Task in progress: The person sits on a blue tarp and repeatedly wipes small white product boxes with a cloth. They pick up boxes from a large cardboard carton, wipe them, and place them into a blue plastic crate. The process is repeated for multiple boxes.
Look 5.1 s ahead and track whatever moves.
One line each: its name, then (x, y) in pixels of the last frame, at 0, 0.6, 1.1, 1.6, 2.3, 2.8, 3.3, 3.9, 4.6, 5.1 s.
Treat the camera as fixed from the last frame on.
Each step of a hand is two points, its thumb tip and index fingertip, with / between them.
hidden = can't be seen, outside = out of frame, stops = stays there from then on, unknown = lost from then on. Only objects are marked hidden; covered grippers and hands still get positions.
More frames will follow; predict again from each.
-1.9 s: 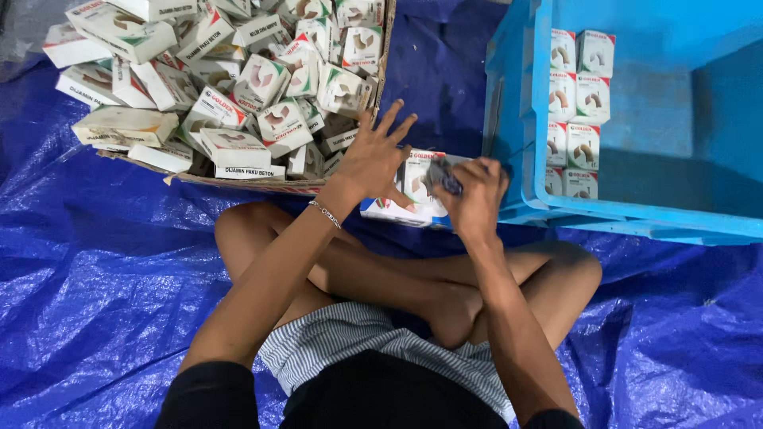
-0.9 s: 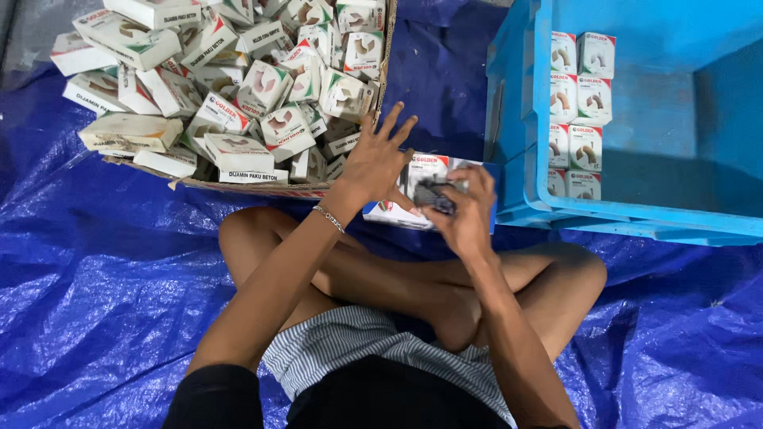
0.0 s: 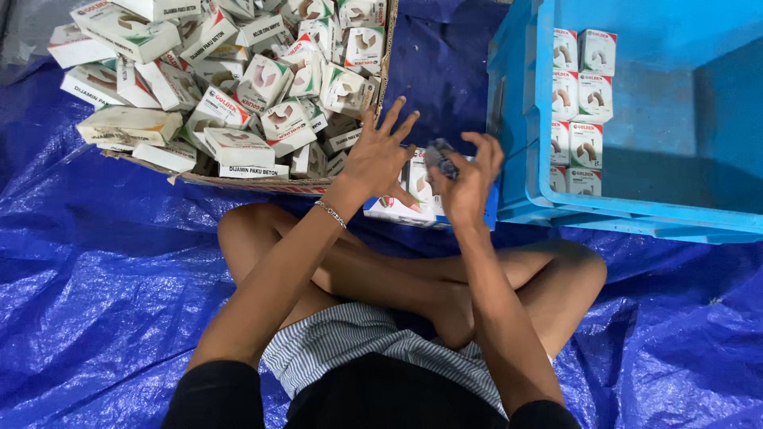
grey patterned cloth: (440, 160) (441, 160) (451, 175) (450, 191) (453, 180) (448, 190) (433, 188) (471, 159) (467, 151) (466, 210)
right hand: (433, 168)/(444, 153) (432, 165)/(444, 155) (440, 178)/(454, 170) (441, 196)/(452, 189) (443, 186)/(456, 174) (438, 199)/(450, 187) (417, 194)/(428, 182) (455, 149)/(461, 156) (462, 148)/(463, 150) (457, 200)/(460, 200)

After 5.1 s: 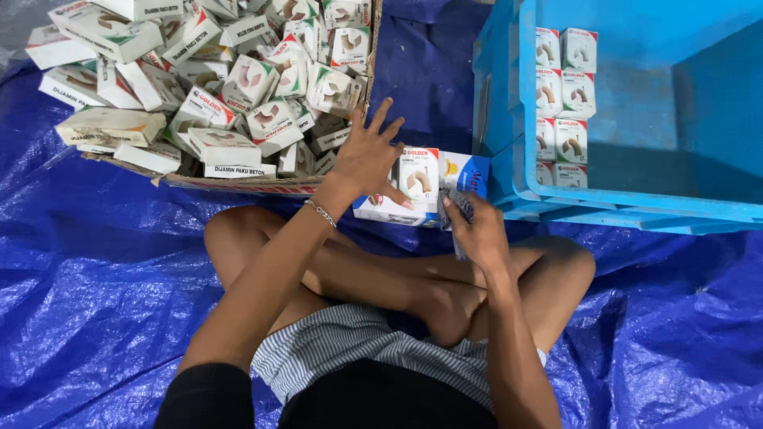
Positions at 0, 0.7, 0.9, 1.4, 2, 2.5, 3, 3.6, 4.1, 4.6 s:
grey patterned cloth: (455, 206) (456, 175) (462, 197) (451, 154) (460, 190) (453, 160) (464, 165) (455, 201) (445, 161) (448, 198)
left hand: (410, 207)/(401, 149) (389, 186)/(396, 152) (392, 161)/(395, 146) (397, 200)/(402, 159) (397, 200)/(403, 158) (401, 200)/(404, 157) (391, 207)/(409, 166) (408, 203)/(400, 154) (403, 215)/(405, 156) (404, 214)/(406, 157)
right hand: (446, 196)/(449, 196) (439, 172)/(448, 162) (447, 190)/(458, 184) (435, 152)/(446, 152) (436, 181)/(450, 187) (439, 155)/(448, 160) (451, 162)/(460, 159) (437, 195)/(446, 194) (429, 156)/(439, 160) (425, 188)/(439, 197)

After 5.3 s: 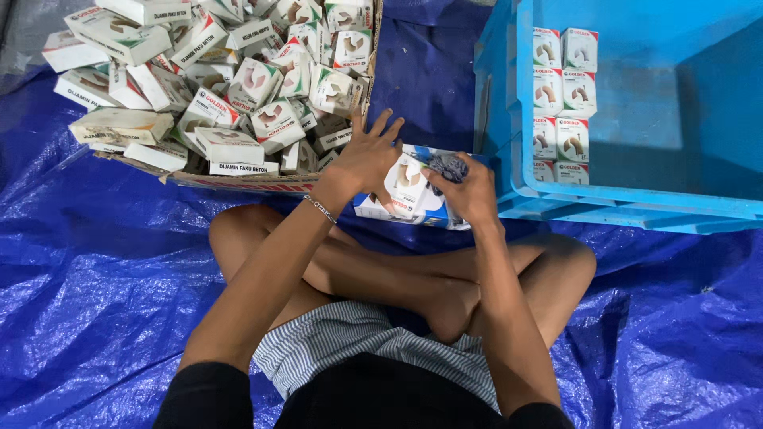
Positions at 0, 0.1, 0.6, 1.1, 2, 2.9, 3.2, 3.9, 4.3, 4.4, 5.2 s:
grey patterned cloth: (448, 167) (454, 179) (453, 173) (451, 203) (406, 183) (447, 176) (410, 185) (418, 195) (416, 173) (408, 192) (444, 181)
small white product box: (405, 184) (406, 182) (413, 179) (414, 181) (416, 176) (420, 177) (419, 174) (421, 175) (412, 179) (418, 174) (421, 177)
left hand: (392, 206)/(399, 147) (386, 202)/(394, 156) (396, 205)/(400, 158) (395, 203)/(401, 159) (393, 199)/(386, 164) (398, 203)/(390, 164) stops
right hand: (423, 172)/(440, 163) (430, 179)/(445, 174) (435, 170)/(448, 175) (433, 196)/(442, 207) (401, 197)/(409, 165) (441, 181)/(450, 165) (409, 195)/(412, 175) (411, 206)/(417, 186) (412, 184)/(417, 164) (405, 203)/(408, 181) (436, 190)/(447, 172)

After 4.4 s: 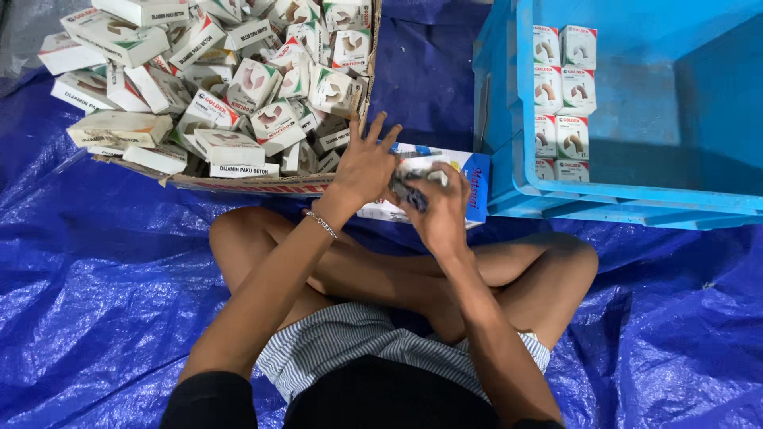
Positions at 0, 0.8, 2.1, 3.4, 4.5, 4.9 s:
grey patterned cloth: (409, 193) (445, 181) (463, 172) (430, 187) (415, 180) (422, 166)
left hand: (395, 197)/(391, 160) (407, 206)/(394, 163) (416, 158)/(396, 166) (408, 205)/(400, 163) stops
right hand: (406, 203)/(409, 182) (436, 190)/(447, 172) (437, 176)/(450, 146) (422, 199)/(428, 176) (413, 193)/(424, 178) (414, 177)/(425, 158)

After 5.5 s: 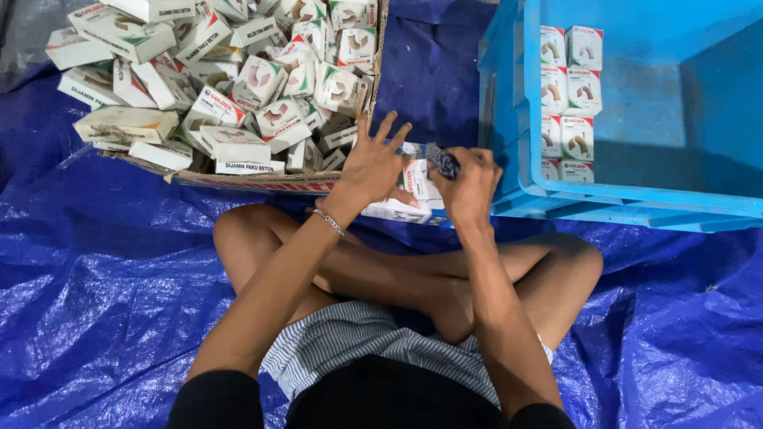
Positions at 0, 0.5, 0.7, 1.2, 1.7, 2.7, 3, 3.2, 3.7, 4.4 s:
grey patterned cloth: (442, 161) (454, 161) (422, 172) (426, 167) (443, 163) (478, 165) (466, 173) (468, 164) (443, 185) (443, 185)
small white product box: (421, 179) (427, 179) (420, 179) (418, 179) (424, 178) (428, 170) (420, 177) (422, 179) (428, 165) (569, 124)
left hand: (415, 206)/(404, 161) (415, 205)/(405, 160) (414, 204)/(397, 166) (415, 201)/(396, 166) (418, 203)/(403, 161) (449, 202)/(400, 150) (414, 212)/(404, 144) (409, 214)/(404, 143) (416, 204)/(420, 126) (534, 167)/(556, 77)
right hand: (432, 172)/(447, 157) (445, 176)/(459, 154) (415, 187)/(426, 166) (420, 178)/(429, 162) (431, 172)/(442, 160) (473, 160)/(494, 146) (462, 167)/(479, 152) (462, 162)/(483, 144) (463, 155)/(474, 115) (575, 165)/(582, 80)

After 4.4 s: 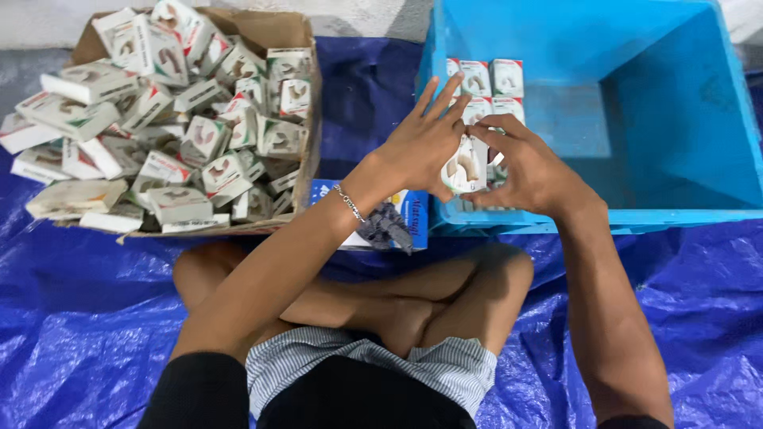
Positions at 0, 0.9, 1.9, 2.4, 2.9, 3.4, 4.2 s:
small white product box: (465, 164) (485, 157) (482, 165) (474, 157) stops
small white product box: (227, 179) (227, 179) (227, 179) (227, 179) (230, 176) (233, 174) (286, 168)
left hand: (448, 199)/(453, 122) (469, 183)/(465, 156) (478, 150)/(472, 149) (438, 152)/(432, 134) (276, 180)/(267, 158) (241, 206)/(225, 172) (293, 206)/(281, 158)
right hand: (466, 203)/(462, 131) (493, 179)/(486, 138) (487, 163)/(490, 152) (426, 139)/(451, 140) (268, 183)/(265, 158) (235, 200)/(225, 150) (297, 202)/(273, 142)

